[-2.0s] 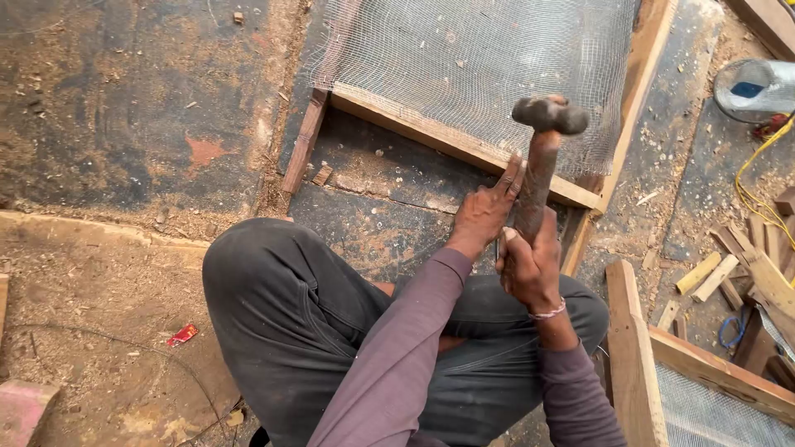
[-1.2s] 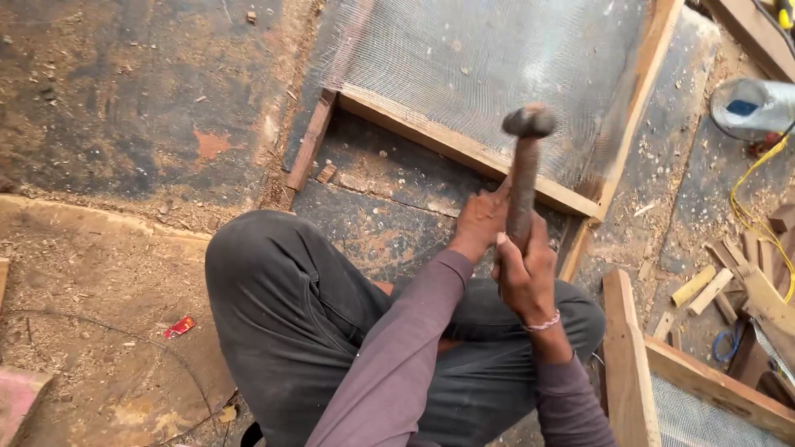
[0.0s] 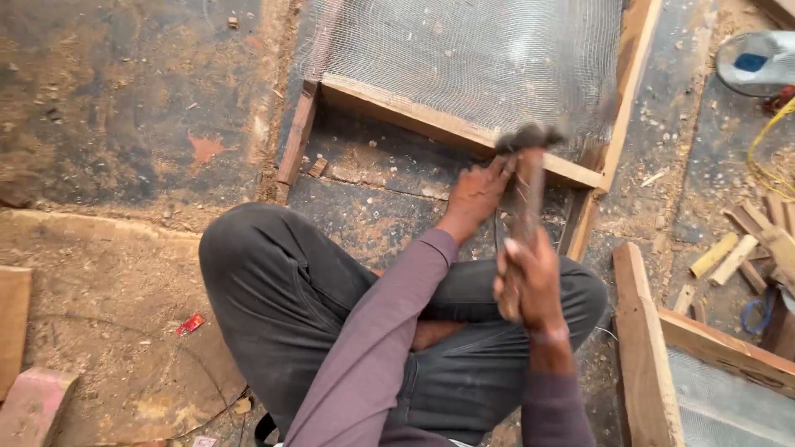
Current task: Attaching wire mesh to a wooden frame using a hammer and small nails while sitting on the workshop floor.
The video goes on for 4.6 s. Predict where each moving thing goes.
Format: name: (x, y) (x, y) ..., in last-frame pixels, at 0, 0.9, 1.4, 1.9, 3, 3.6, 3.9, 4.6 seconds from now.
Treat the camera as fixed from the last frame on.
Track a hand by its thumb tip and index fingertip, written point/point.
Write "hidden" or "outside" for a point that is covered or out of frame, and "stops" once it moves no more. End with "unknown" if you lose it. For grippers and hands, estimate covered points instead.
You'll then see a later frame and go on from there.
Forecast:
ball-peen hammer with wooden handle: (528, 196) (424, 246) (427, 247) (430, 250) (441, 255) stops
wire mesh sheet: (470, 65) (470, 65) (470, 65) (470, 65) (509, 88) (503, 95) (508, 95) (492, 94)
left hand: (494, 182)/(510, 157) outside unknown
right hand: (510, 241)/(507, 225) (429, 292)/(443, 263) (429, 293)/(445, 258) (427, 297)/(448, 259) (623, 142)/(628, 140) (609, 183)/(611, 191) (603, 180)/(631, 198) (589, 192)/(613, 204)

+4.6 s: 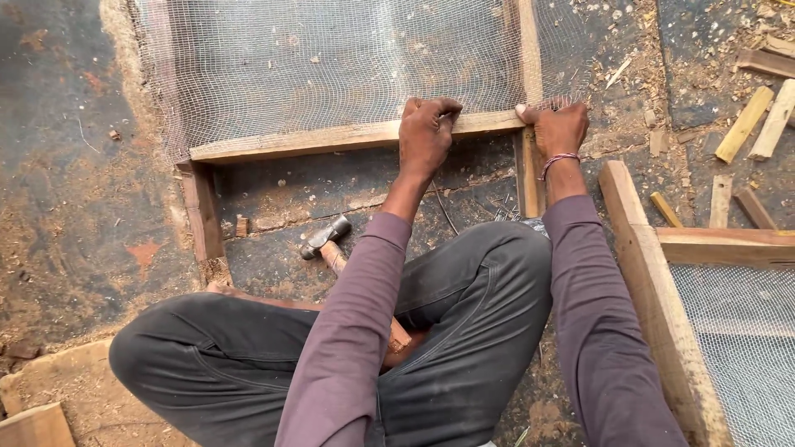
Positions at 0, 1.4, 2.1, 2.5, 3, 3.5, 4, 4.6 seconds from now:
ball-peen hammer with wooden handle: (335, 261) (335, 261) (335, 261) (348, 267) (418, 237) (521, 193) (504, 138) (504, 135)
wire mesh sheet: (360, 65) (346, 50) (321, 57) stops
left hand: (455, 114)/(457, 108) (456, 120)/(452, 114) (462, 124)/(457, 112) (466, 125)/(463, 114) (468, 127)/(467, 112) (463, 124)/(449, 88) (462, 121)/(437, 78) (460, 121)/(436, 77)
right hand: (519, 110)/(562, 108) (511, 111)/(542, 109) (387, 348)/(385, 321) (388, 312)/(374, 298) (429, 308)/(422, 287) (572, 267)/(569, 223) (509, 177)/(525, 148) (511, 173)/(523, 154)

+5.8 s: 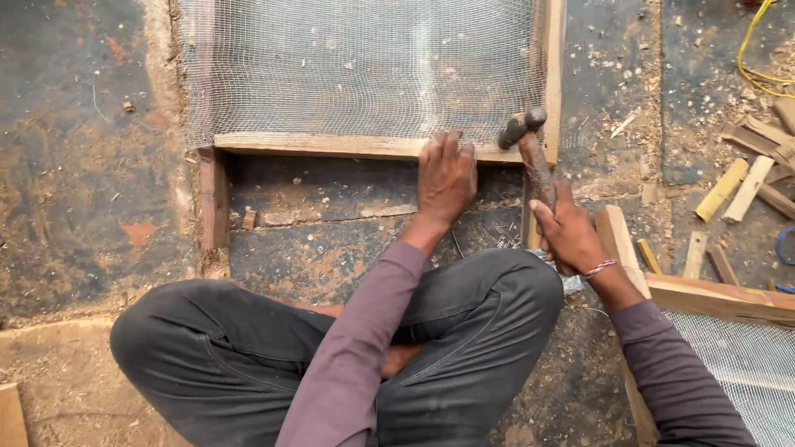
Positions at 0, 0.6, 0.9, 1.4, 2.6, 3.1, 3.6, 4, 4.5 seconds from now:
ball-peen hammer with wooden handle: (537, 170) (535, 170) (539, 159) (532, 156) (513, 142) (524, 148) (499, 158) (538, 145) (518, 171)
left hand: (471, 157)/(472, 138) (466, 171)/(471, 151) (467, 170)/(469, 152) stops
right hand: (535, 203)/(549, 186) (531, 207)/(539, 187) (535, 201)/(539, 190) (541, 201)/(546, 213) (523, 188)/(538, 161) (528, 193)/(548, 176) (518, 195)/(536, 182) (542, 190)/(563, 180) (525, 199)/(540, 180)

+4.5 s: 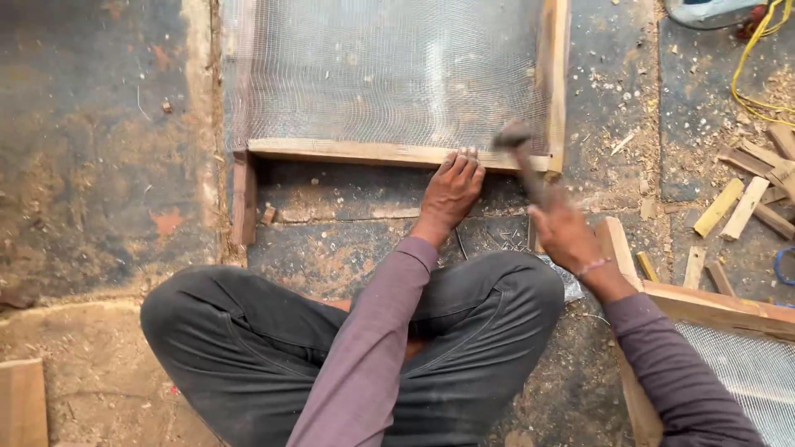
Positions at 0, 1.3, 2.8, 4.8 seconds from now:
ball-peen hammer with wooden handle: (528, 174) (416, 251) stops
left hand: (473, 178)/(475, 162) (392, 212)/(392, 198) (462, 266)/(458, 248) (430, 283)/(431, 273)
right hand: (535, 203)/(549, 185) (467, 289)/(466, 262) (583, 279)/(589, 274) unknown

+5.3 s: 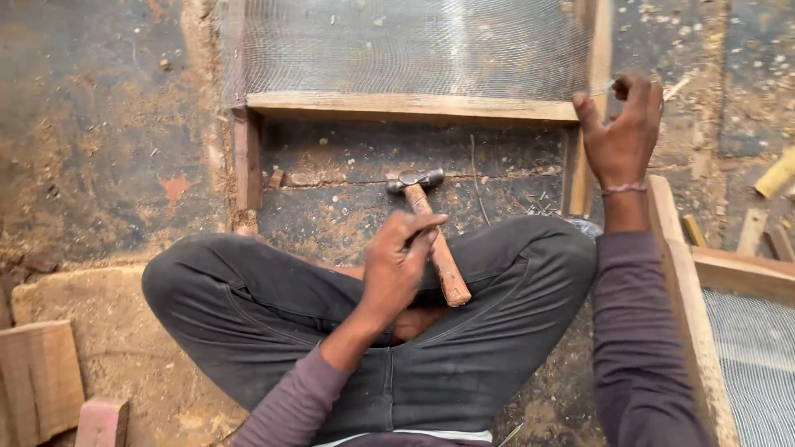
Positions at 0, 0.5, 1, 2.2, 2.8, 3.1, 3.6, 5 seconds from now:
ball-peen hammer with wooden handle: (430, 227) (430, 227) (430, 227) (430, 227) (430, 227) (430, 227) (430, 227) (394, 221)
wire mesh sheet: (416, 47) (424, 46) (426, 41) (420, 30) (419, 28) (420, 24) (417, 20) (402, 3)
left hand: (433, 233)/(440, 219) (516, 145)/(521, 134) (566, 93)/(575, 87) (569, 106)/(574, 99) (568, 109)/(572, 100) (572, 113)/(574, 102) (570, 115)/(577, 80) (570, 114)/(574, 102)
right hand: (579, 99)/(614, 86) (594, 97)/(624, 120) (595, 97)/(605, 113) (587, 106)/(593, 121) (584, 108)/(590, 123) (585, 108)/(590, 122) (584, 117)/(600, 119) (366, 266)/(378, 225)

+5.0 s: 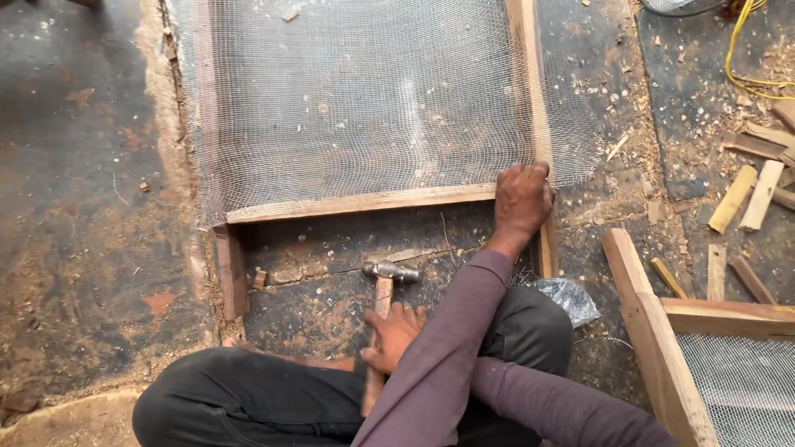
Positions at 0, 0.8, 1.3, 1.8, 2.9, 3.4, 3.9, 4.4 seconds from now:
ball-peen hammer with wooden handle: (383, 305) (511, 375) (618, 221) (591, 206) (591, 203) (603, 198) (637, 194) (620, 200)
left hand: (543, 183)/(545, 172) (542, 181)/(541, 166) (544, 181)/(545, 151) (542, 176)/(543, 157) (534, 184)/(541, 138) (528, 185)/(533, 174) (524, 188)/(530, 180) (521, 188)/(529, 178)
right hand: (359, 364)/(367, 312) (568, 438)/(549, 424) (606, 250)/(622, 219) (581, 226)/(595, 198) (587, 217)/(591, 200) (600, 214)/(600, 194) (618, 216)/(618, 200) (601, 218)/(603, 206)

